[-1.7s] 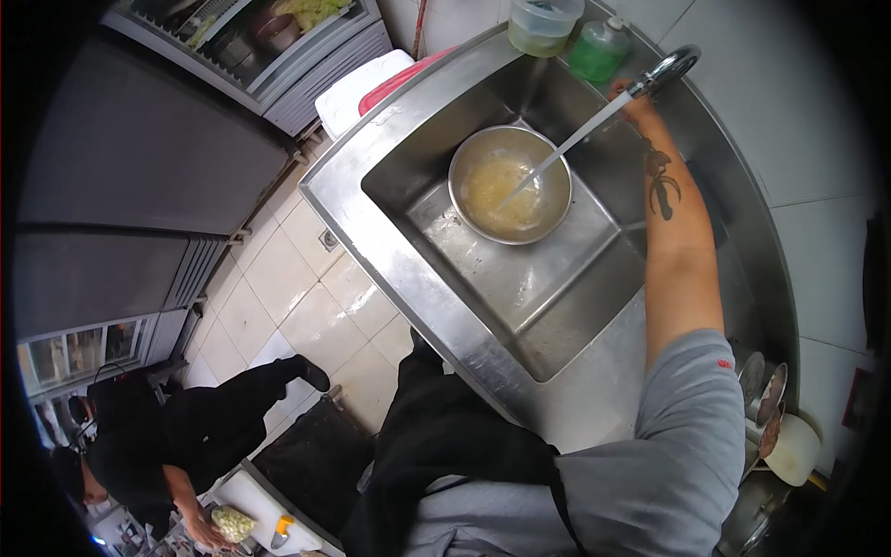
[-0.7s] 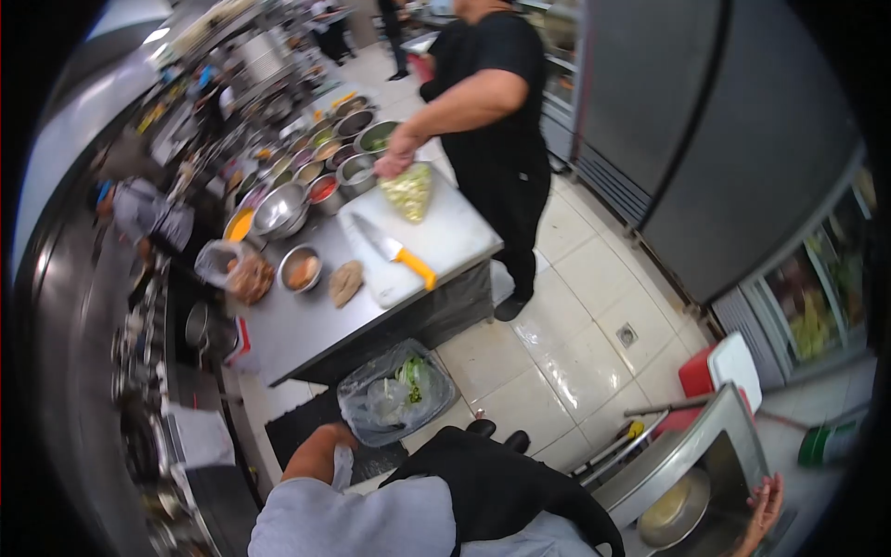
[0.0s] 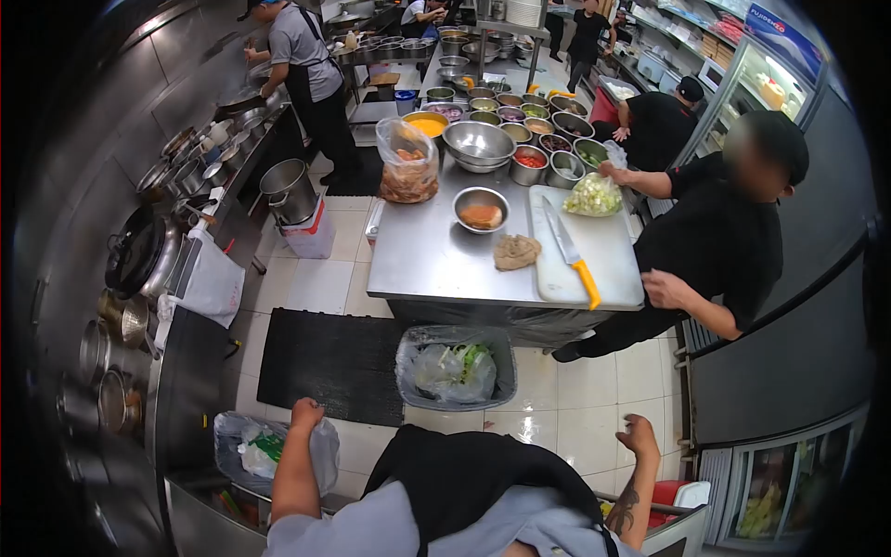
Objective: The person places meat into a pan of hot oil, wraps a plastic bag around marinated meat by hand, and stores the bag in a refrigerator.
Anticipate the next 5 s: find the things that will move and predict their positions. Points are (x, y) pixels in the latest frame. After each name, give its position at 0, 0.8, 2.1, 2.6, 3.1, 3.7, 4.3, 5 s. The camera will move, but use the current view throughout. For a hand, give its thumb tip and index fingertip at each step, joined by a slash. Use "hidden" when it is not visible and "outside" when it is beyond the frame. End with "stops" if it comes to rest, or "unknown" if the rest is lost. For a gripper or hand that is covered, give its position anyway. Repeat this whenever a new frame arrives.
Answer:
empty clear plastic bag: hidden hidden hidden (229, 411) (238, 403) (237, 406) (263, 428) (235, 420)
left hand: (319, 410)/(312, 404) (232, 400)/(227, 394) (231, 435)/(231, 441) (221, 408)/(220, 416) (228, 403)/(229, 411) (229, 403)/(230, 411) (252, 424)/(257, 435) (227, 416)/(229, 423)
right hand: (626, 419)/(628, 411) (370, 299)/(369, 288) (251, 223)/(252, 226) (239, 247)/(244, 253) (240, 246)/(242, 249) stops

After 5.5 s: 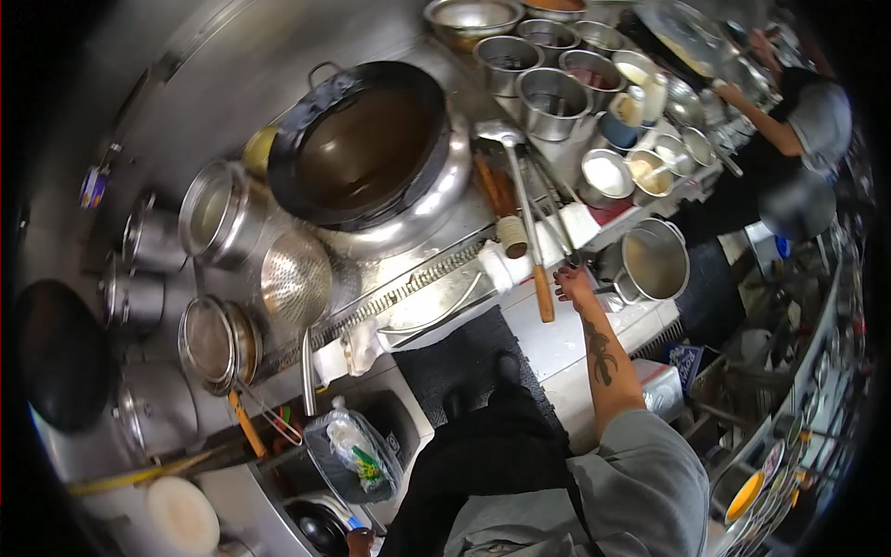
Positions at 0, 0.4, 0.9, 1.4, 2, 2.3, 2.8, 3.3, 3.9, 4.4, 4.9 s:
piece of marinated meat: hidden outside outside outside outside outside outside (562, 537) (350, 195) (371, 176) (328, 181)
empty clear plastic bag: hidden hidden hidden hidden hidden hidden hidden hidden (377, 531) (399, 546) (381, 536)
left hand: (366, 520)/(367, 520) (348, 448)/(347, 446) (406, 359)/(404, 351) (472, 406)/(466, 394) (461, 429)/(453, 414) (443, 430)/(435, 415) (389, 443)/(382, 436) (348, 459)/(346, 458) (364, 508)/(364, 510) (383, 522)/(381, 525) (362, 501)/(360, 500)
right hand: (554, 274)/(557, 272) (673, 359)/(650, 331) (605, 540)/(608, 535) outside outside outside outside (583, 533)/(620, 492) (348, 201)/(377, 137) (384, 170)/(388, 117) (299, 418)/(288, 403)

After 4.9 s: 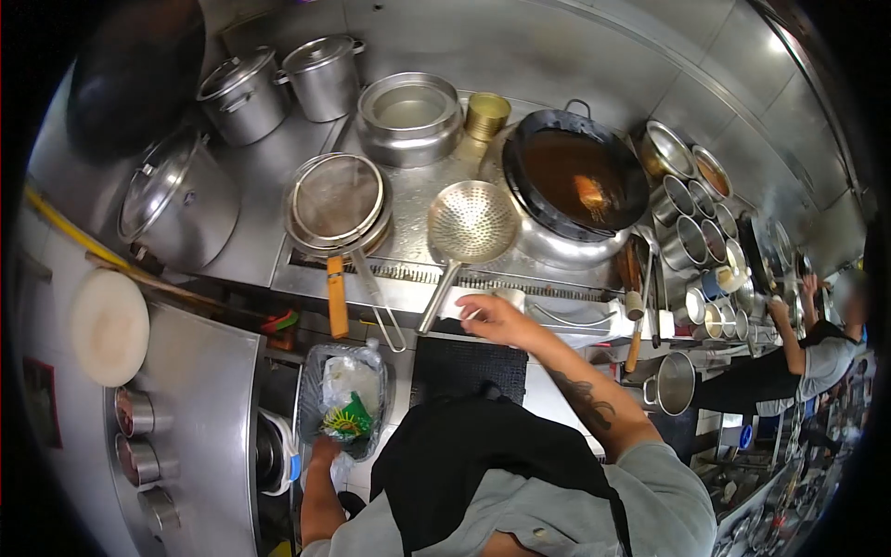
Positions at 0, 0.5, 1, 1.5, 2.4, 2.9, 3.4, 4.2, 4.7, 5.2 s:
wire-handled mesh skimmer: (338, 198) (337, 201) (540, 116) (621, 222) (598, 170) (598, 189) (598, 189) hidden hidden hidden
empty clear plastic bag: (338, 492) (327, 472) hidden hidden hidden hidden hidden outside outside outside
left hand: (337, 447)/(333, 445) (329, 441)/(322, 439) (335, 436)/(331, 436) (335, 416)/(330, 413) (334, 419)/(325, 412) (360, 413)/(356, 402) (464, 416)/(468, 404) outside outside outside
right hand: (465, 326)/(457, 307) (374, 306)/(376, 310) (645, 300)/(641, 286) (703, 321)/(707, 319) (637, 271)/(642, 268) (647, 371)/(653, 372) (596, 551)/(593, 553) outside outside outside

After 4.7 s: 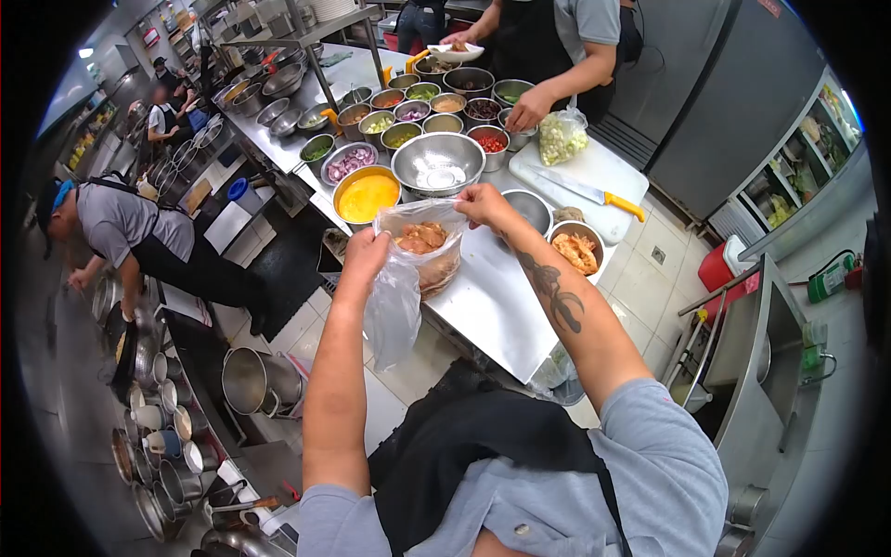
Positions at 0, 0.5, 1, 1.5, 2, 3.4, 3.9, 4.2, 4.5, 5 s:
plastic bag of marinated meat: (425, 248) (449, 240) (490, 260) (488, 265) (489, 269) (488, 251) (485, 250) (485, 257) stops
empty clear plastic bag: (393, 312) (401, 297) (422, 298) (415, 313) (442, 325) (486, 316) stops
left hand: (386, 235)/(393, 240) (392, 209)/(401, 215) (444, 221)/(441, 234) (432, 248)/(428, 227) (483, 266)/(483, 247) (470, 233)/(475, 235) (471, 235)/(478, 229) (472, 236)/(480, 229) (469, 227)/(479, 231) (470, 226)/(474, 222)
right hand: (455, 206)/(457, 207) (493, 198)/(496, 200) (558, 229)/(555, 230) (522, 288)/(541, 240) (501, 239)/(496, 236) (516, 221)/(510, 219) (495, 217)/(495, 220) (489, 216)/(486, 220) (485, 215)/(480, 215) (482, 234)/(478, 226)

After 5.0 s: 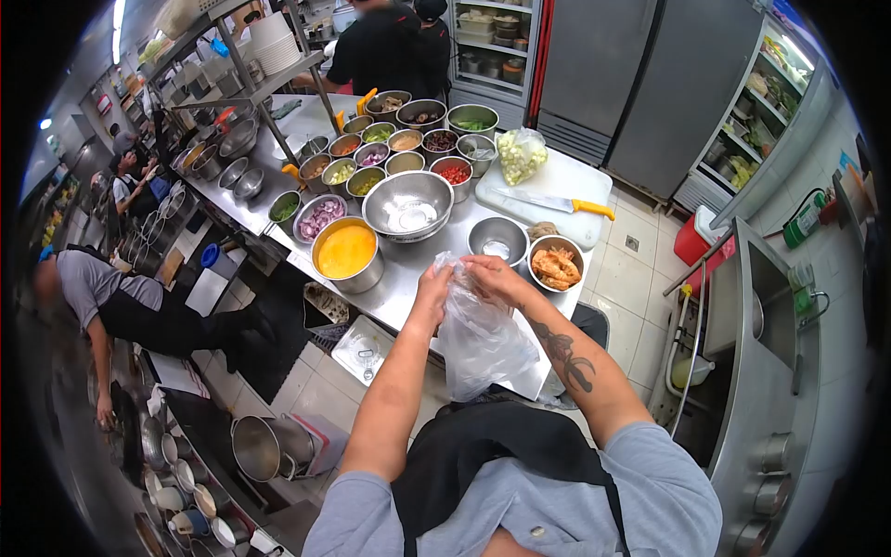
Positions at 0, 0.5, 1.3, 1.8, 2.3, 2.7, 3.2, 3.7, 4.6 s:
empty clear plastic bag: (482, 348) (475, 352) (465, 353) (466, 354) (465, 353) (461, 356) (466, 360) (457, 360) (444, 357)
left hand: (452, 264)/(455, 259) (453, 265)/(456, 267) (466, 273)/(469, 271) (466, 279)/(465, 273) (466, 280)/(465, 267) (471, 281)/(467, 269) (462, 290)/(463, 273) (462, 287)/(455, 283) (454, 285)/(449, 288)
right hand: (466, 270)/(460, 262) (463, 276)/(465, 274) (477, 261)/(478, 258) (472, 268)/(473, 262) (471, 270)/(472, 267) (476, 281)/(477, 277) (472, 279)/(473, 285) (473, 278)/(469, 284) (475, 283)/(469, 275)

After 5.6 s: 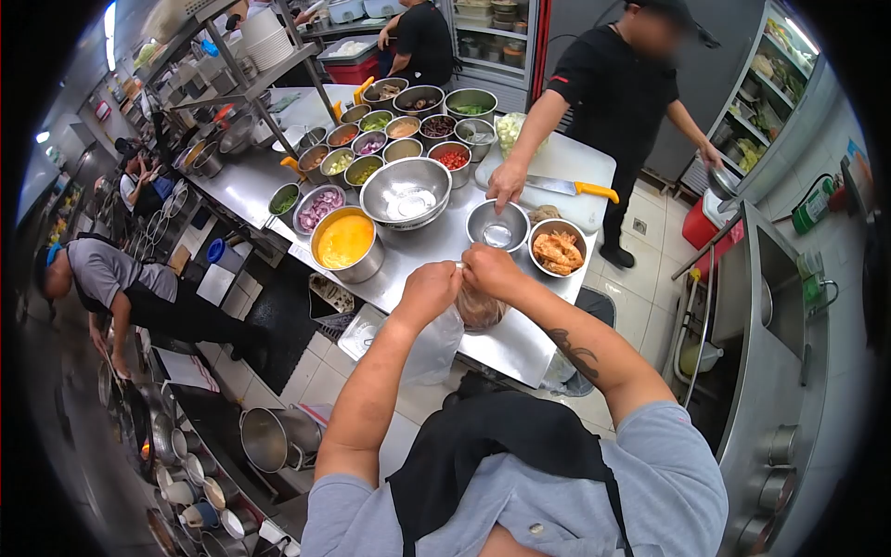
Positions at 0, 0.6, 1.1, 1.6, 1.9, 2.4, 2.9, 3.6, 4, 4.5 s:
plastic bag of marinated meat: (480, 304) (483, 299) (485, 302) (483, 297) (480, 293) (484, 284) (483, 289) (487, 293) stops
empty clear plastic bag: (433, 345) (445, 351) (449, 360) (444, 351) (434, 353) (487, 331) (463, 345) (469, 348) stops
left hand: (460, 271)/(453, 279) (458, 280)/(455, 283) (461, 285)/(456, 291) (463, 278)/(458, 282) (457, 288)/(450, 291) (454, 263)/(459, 272) (456, 269)/(457, 282) (468, 273)/(469, 269) stops
right hand: (467, 272)/(469, 265) (461, 266)/(463, 273) (460, 272)/(462, 273) (479, 270)/(484, 263) (491, 258)/(499, 255) (477, 238)/(480, 250) (483, 256)/(485, 264) (471, 257)/(467, 251) (486, 271)/(476, 255) (473, 259)/(474, 254)

